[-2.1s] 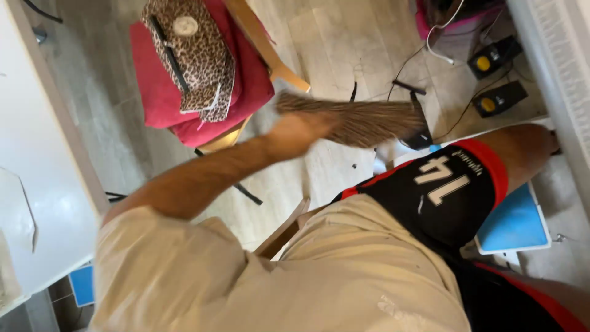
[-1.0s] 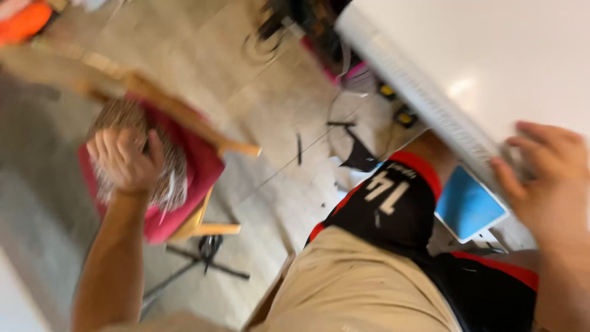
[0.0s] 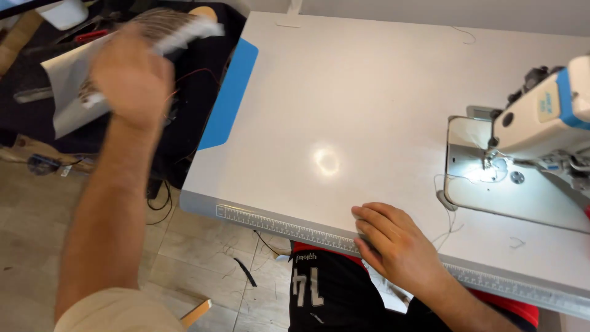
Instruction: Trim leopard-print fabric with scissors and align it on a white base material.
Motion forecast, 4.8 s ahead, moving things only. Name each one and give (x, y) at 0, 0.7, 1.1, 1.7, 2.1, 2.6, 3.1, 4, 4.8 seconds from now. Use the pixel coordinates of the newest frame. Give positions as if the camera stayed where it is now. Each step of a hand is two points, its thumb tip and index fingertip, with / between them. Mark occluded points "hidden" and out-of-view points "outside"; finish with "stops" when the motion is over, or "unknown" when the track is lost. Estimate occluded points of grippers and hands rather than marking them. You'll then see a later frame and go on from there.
leopard-print fabric panel with angled corners: (155, 32) (350, 173) (350, 173) (330, 148) (348, 163) (355, 166) (366, 162) (371, 165) (396, 227)
silvery white base sheet: (78, 85) (127, 103) (145, 103) (120, 55) (67, 103) (99, 66) (104, 64) (118, 24) (352, 193)
left hand: (148, 59)/(145, 43) (136, 138)/(131, 105) (142, 127)/(141, 128) (89, 69)/(91, 73) (83, 72)/(88, 77) (121, 83)/(111, 90) (104, 107)/(104, 95) (145, 52)/(131, 51) (346, 253)/(344, 234)
right hand: (354, 238)/(356, 224) (381, 271)/(383, 253) (379, 270)/(380, 251) (337, 193)/(331, 181) (357, 217)/(352, 200) (359, 220)/(357, 202) (370, 221)/(368, 202) (383, 215)/(376, 202) (443, 290)/(449, 283)

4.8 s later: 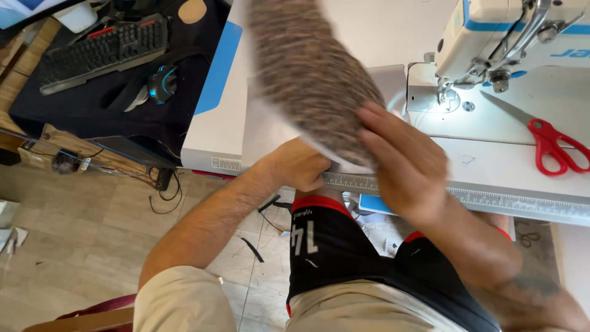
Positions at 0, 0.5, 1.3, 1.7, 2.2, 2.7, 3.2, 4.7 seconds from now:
leopard-print fabric panel with angled corners: (313, 83) (311, 117) (320, 104) (339, 90) (340, 92) (340, 92) (347, 89) (357, 110)
silvery white base sheet: (318, 120) (312, 115) (323, 113) (344, 99) (347, 99) (347, 99) (355, 96) (358, 115)
red-handled scissors: (546, 136) (546, 136) (546, 136) (546, 136) (546, 136) (546, 136) (572, 137) (552, 107)
left hand: (321, 179)/(320, 166) (318, 195)/(306, 188) (342, 149)/(328, 147) (430, 132)/(429, 124) (419, 63)/(422, 55) (432, 75)/(429, 70) (415, 98)/(418, 67) (428, 125)/(436, 89)
right hand: (363, 144)/(363, 132) (333, 148)/(326, 143) (374, 161)/(371, 144) (461, 138)/(461, 122) (474, 123)/(481, 112) (475, 122)/(482, 111) (497, 122)/(524, 104) (440, 123)/(442, 97)

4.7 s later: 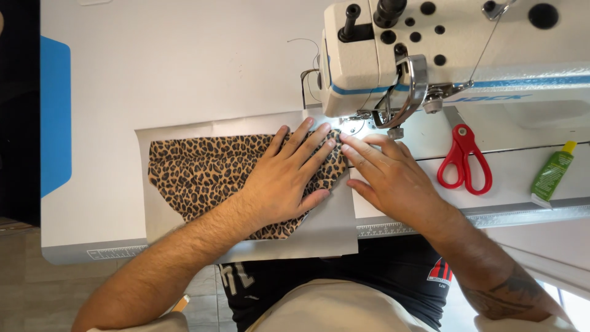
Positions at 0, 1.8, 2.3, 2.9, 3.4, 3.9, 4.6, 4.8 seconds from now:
red-handled scissors: (463, 150) (463, 150) (463, 150) (463, 150) (463, 107) (469, 129) stops
left hand: (330, 191)/(333, 139) (330, 192)/(343, 150) (332, 193)/(344, 152) (332, 187)/(343, 148) (334, 191)/(344, 152) (335, 202)/(344, 158) stops

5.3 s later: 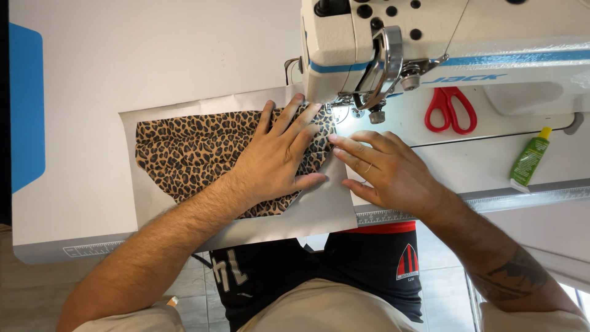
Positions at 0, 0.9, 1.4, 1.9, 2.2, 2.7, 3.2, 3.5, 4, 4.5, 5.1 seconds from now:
leopard-print fabric panel with angled corners: (233, 155) (231, 157) (231, 157) (232, 157) (232, 155) (232, 150) (264, 204) (276, 205) (269, 188) (268, 184) (269, 173)
silvery white base sheet: (240, 166) (237, 167) (236, 166) (237, 166) (237, 165) (238, 159) (253, 197) (261, 195) (256, 177) (256, 173) (257, 164)
left hand: (328, 179)/(316, 129) (326, 173)/(315, 115) (326, 173)/(316, 110) (325, 170)/(318, 105) (326, 168)/(320, 103) (328, 164)/(322, 101) (332, 200)/(298, 139) (326, 175)/(315, 118) (320, 168)/(314, 114) (320, 161)/(312, 106) (326, 176)/(310, 112)
right hand: (341, 180)/(335, 149) (338, 190)/(333, 148) (338, 198)/(332, 154) (337, 213)/(341, 173) (338, 217)/(343, 179) (345, 206)/(350, 174) (347, 176)/(344, 154) (339, 181)/(331, 158) (330, 177)/(326, 147) (330, 175)/(325, 141) (329, 185)/(328, 165)

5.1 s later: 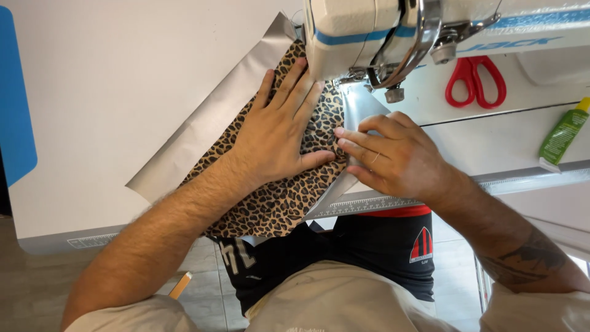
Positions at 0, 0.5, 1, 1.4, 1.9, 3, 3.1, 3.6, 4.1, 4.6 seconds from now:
leopard-print fabric panel with angled corners: (275, 155) (273, 142) (272, 133) (269, 128) (266, 106) (258, 90) (258, 91) (269, 110) (275, 150) (269, 148)
silvery white base sheet: (261, 146) (262, 136) (262, 128) (259, 123) (256, 106) (252, 92) (252, 93) (261, 115) (271, 152) (263, 144)
left hand: (338, 157)/(319, 84) (337, 144)/(321, 62) (344, 136)/(332, 55) (338, 147)/(330, 54) (339, 126)/(330, 31) (332, 114)/(329, 25) (332, 113)/(328, 24) (340, 115)/(302, 31) (309, 181)/(289, 106) (301, 188)/(280, 113)
right hand: (342, 167)/(341, 145) (340, 161)/(339, 128) (342, 168)/(340, 139) (340, 167)/(338, 139) (341, 158)/(336, 119) (339, 168)/(343, 131) (339, 168)/(343, 132) (347, 163)/(352, 131) (342, 191)/(337, 173) (342, 233)/(330, 200)

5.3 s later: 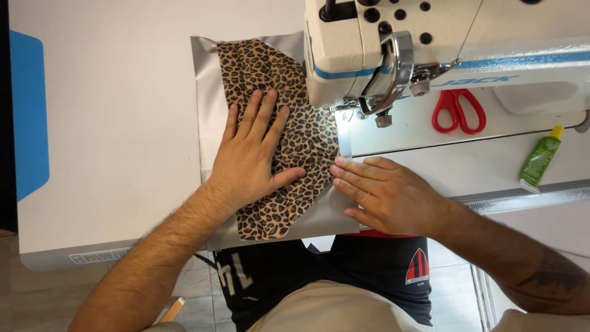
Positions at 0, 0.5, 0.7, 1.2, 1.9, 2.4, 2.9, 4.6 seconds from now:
leopard-print fabric panel with angled corners: (278, 138) (277, 118) (276, 111) (275, 104) (275, 98) (272, 95) (270, 95) (254, 108)
silvery white base sheet: (275, 138) (277, 122) (276, 114) (276, 108) (276, 101) (274, 98) (272, 97) (249, 118)
left hand: (307, 170)/(285, 105) (306, 149)/(286, 85) (305, 141)/(286, 77) (331, 137)/(308, 78) (331, 133)/(313, 71) (330, 131)/(306, 66) (330, 129)/(307, 64) (305, 164)/(291, 97)
right hand: (342, 211)/(331, 179) (341, 193)/(332, 160) (341, 187)/(331, 152) (338, 180)/(335, 143) (339, 179)/(338, 142) (338, 181)/(341, 146) (337, 182)/(341, 148) unknown

